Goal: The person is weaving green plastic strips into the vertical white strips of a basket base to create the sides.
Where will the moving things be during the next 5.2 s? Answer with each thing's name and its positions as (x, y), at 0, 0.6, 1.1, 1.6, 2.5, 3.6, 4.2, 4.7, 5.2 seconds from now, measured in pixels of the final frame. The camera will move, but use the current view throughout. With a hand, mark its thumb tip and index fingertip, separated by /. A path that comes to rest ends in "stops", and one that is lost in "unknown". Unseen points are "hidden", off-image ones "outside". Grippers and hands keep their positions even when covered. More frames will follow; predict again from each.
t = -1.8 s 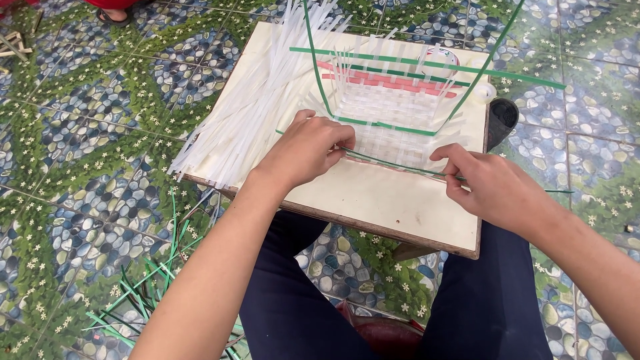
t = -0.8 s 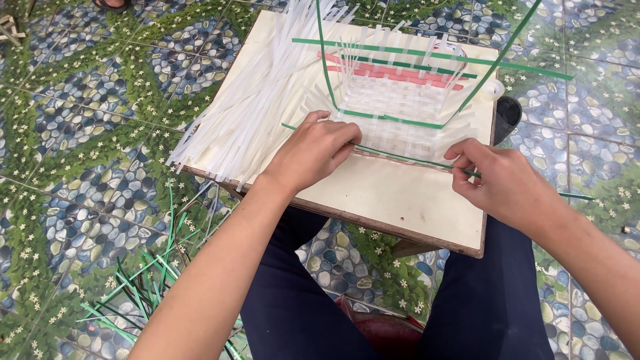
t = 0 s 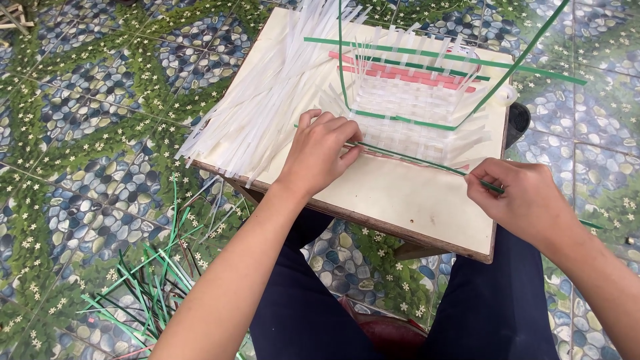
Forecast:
dark green plastic strip: (436, 165) (438, 167) (440, 165) (443, 164) (437, 161) (436, 157) (436, 152) (435, 149) (426, 149)
left hand: (357, 149)/(353, 145) (360, 149)/(350, 145) (359, 149)/(357, 143) (358, 149)/(356, 145) (357, 148)/(353, 147) (341, 141)/(351, 145) (340, 139)/(354, 144) (330, 141)/(356, 145) (338, 140)/(350, 140)
right hand: (477, 181)/(476, 189) (477, 182)/(476, 191) (480, 179)/(478, 187) (471, 173)/(471, 180) (485, 177)/(495, 176) (480, 169)/(489, 169) (482, 161)/(491, 161) (479, 158)/(488, 160) (471, 158)/(484, 163)

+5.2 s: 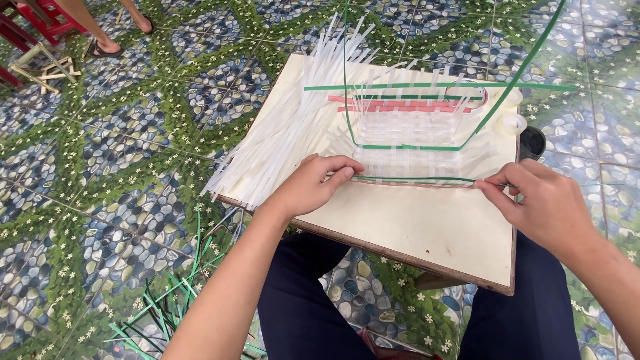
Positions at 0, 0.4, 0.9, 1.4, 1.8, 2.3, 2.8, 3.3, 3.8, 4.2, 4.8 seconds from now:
dark green plastic strip: (436, 179) (430, 178) (432, 180) (433, 177) (425, 179) (422, 180) (427, 180) (414, 186) (410, 186) (408, 180) (416, 180)
left hand: (351, 173)/(362, 172) (352, 184)/(357, 179) (358, 175)/(360, 179) (352, 172)/(356, 176) (344, 172)/(359, 176) (353, 175)/(362, 177) (350, 172)/(358, 174) (340, 178)/(362, 177) (336, 175)/(363, 179) (339, 176)/(362, 179) (351, 177)/(362, 175)
right hand: (482, 186)/(495, 191) (482, 186)/(494, 191) (473, 187)/(485, 188) (499, 187)/(505, 190) (483, 186)/(485, 186) (474, 187)/(479, 188) (518, 184)/(510, 176) (484, 196)/(471, 187) (471, 190)/(455, 177) (465, 186)/(456, 182) (484, 183)/(481, 184)

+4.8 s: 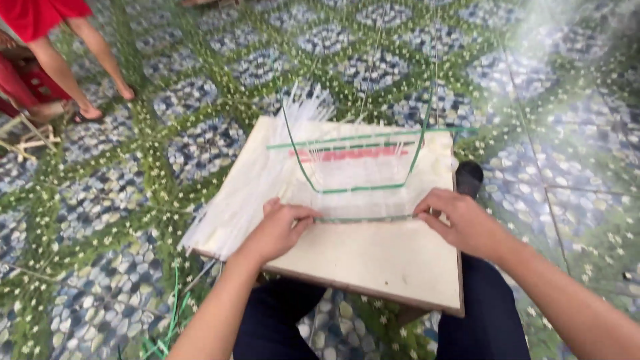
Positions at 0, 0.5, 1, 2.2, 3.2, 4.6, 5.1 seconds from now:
dark green plastic strip: (366, 219) (368, 221) (368, 219) (368, 220) (362, 223) (364, 230) (365, 233)
left hand: (311, 221)/(321, 219) (308, 221)/(322, 219) (307, 219)/(320, 216) (315, 217)/(328, 219) (324, 198)/(329, 214) (324, 210)/(322, 226) (326, 212)/(325, 226)
right hand: (421, 217)/(419, 218) (421, 217)/(419, 219) (421, 216)/(415, 217) (424, 225)/(413, 217) (424, 238)/(412, 224) (423, 245)/(412, 227) (435, 248)/(425, 226)

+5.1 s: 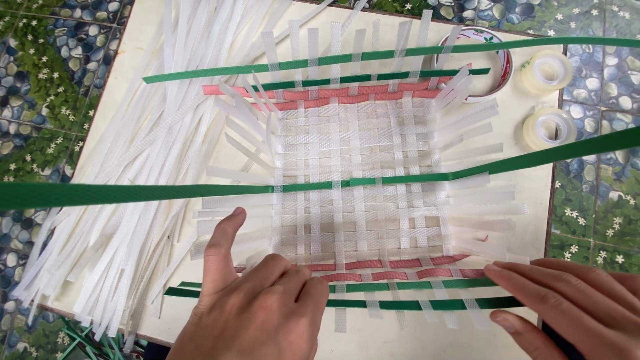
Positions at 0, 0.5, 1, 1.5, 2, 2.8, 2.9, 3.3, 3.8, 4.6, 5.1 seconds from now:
woven plastic strip basket: (360, 181) (361, 182) (360, 181) (359, 184) (360, 196) (356, 221) (357, 220) (361, 217) (357, 215) (358, 206) (348, 278)
dark green plastic strip: (372, 305) (373, 306) (372, 303) (374, 303) (380, 312) (366, 351) (365, 349) (368, 345) (363, 343) (369, 328) outside
left hand: (288, 289)/(287, 318) (272, 291)/(286, 321) (277, 299)/(294, 318) (276, 327)/(307, 308) (261, 332)/(299, 331) (297, 341)/(306, 327) (298, 345)/(307, 326) (292, 342)/(304, 333) (305, 330)/(306, 323) (277, 355)/(310, 312) outside/(298, 346)
right hand: (499, 321)/(485, 270) (499, 313)/(485, 264) (493, 302)/(484, 265) (535, 339)/(594, 278) (414, 328)/(426, 303) outside/(452, 310) (475, 357)/(455, 311) (473, 352)/(456, 311) (472, 347)/(457, 313) (497, 355)/(478, 312) outside/(381, 314)

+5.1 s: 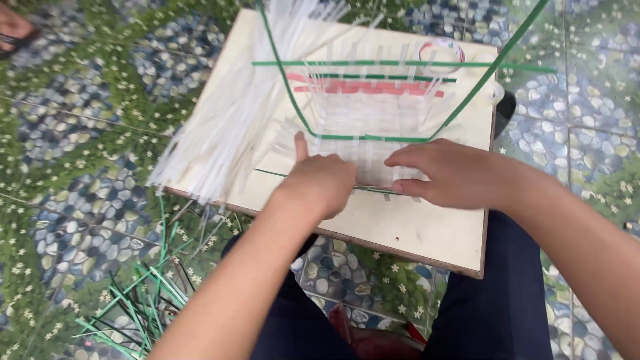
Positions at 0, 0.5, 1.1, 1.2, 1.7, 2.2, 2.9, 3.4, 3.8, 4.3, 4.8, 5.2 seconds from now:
dark green plastic strip: (372, 190) (371, 190) (370, 190) (370, 190) (368, 196) (367, 195) (369, 193) (369, 190) (373, 187) (374, 184) (373, 191) (368, 203)
left hand: (318, 190)/(337, 197) (324, 202)/(338, 190) (327, 204)/(340, 194) (327, 201)/(339, 190) (320, 198)/(335, 195) (320, 200)/(334, 199) (317, 200)/(333, 198) (311, 194)/(331, 201) (314, 194)/(337, 194) (318, 200)/(340, 195) (311, 195)/(335, 203) (308, 208)/(343, 187)
right hand: (395, 182)/(386, 168) (388, 192)/(398, 200) (392, 191)/(403, 202) (391, 192)/(401, 202) (386, 194)/(396, 203) (389, 194)/(398, 203) (383, 191)/(396, 200) (453, 178)/(445, 169) (459, 197)/(457, 192) (459, 196)/(462, 192) (459, 204)/(461, 203) (452, 189)/(439, 179)

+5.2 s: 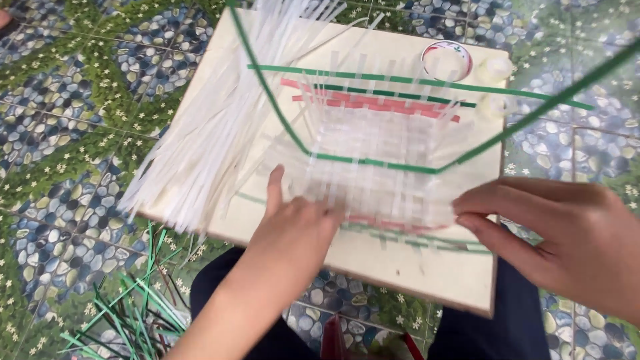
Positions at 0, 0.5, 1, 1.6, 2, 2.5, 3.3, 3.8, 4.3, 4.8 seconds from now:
dark green plastic strip: (368, 234) (358, 227) (364, 242) (364, 242) (365, 243) (367, 242) (367, 244) (369, 242) (381, 242) (381, 230)
left hand: (301, 241)/(340, 215) (329, 211)/(335, 213) (331, 242)/(342, 227) (324, 241)/(347, 223) (318, 241)/(345, 224) (316, 241)/(342, 226) (303, 263)/(346, 205) (309, 239)/(345, 198) (304, 241)/(347, 218) (322, 220)/(340, 221)
right hand: (467, 229)/(452, 215) (386, 230)/(397, 231) (385, 235)/(394, 227) (393, 232)/(398, 232) (390, 230)/(396, 230) (386, 225)/(406, 219) (387, 225)/(407, 217) (383, 229)/(405, 222) (391, 238)/(397, 222) (393, 233)/(402, 218)

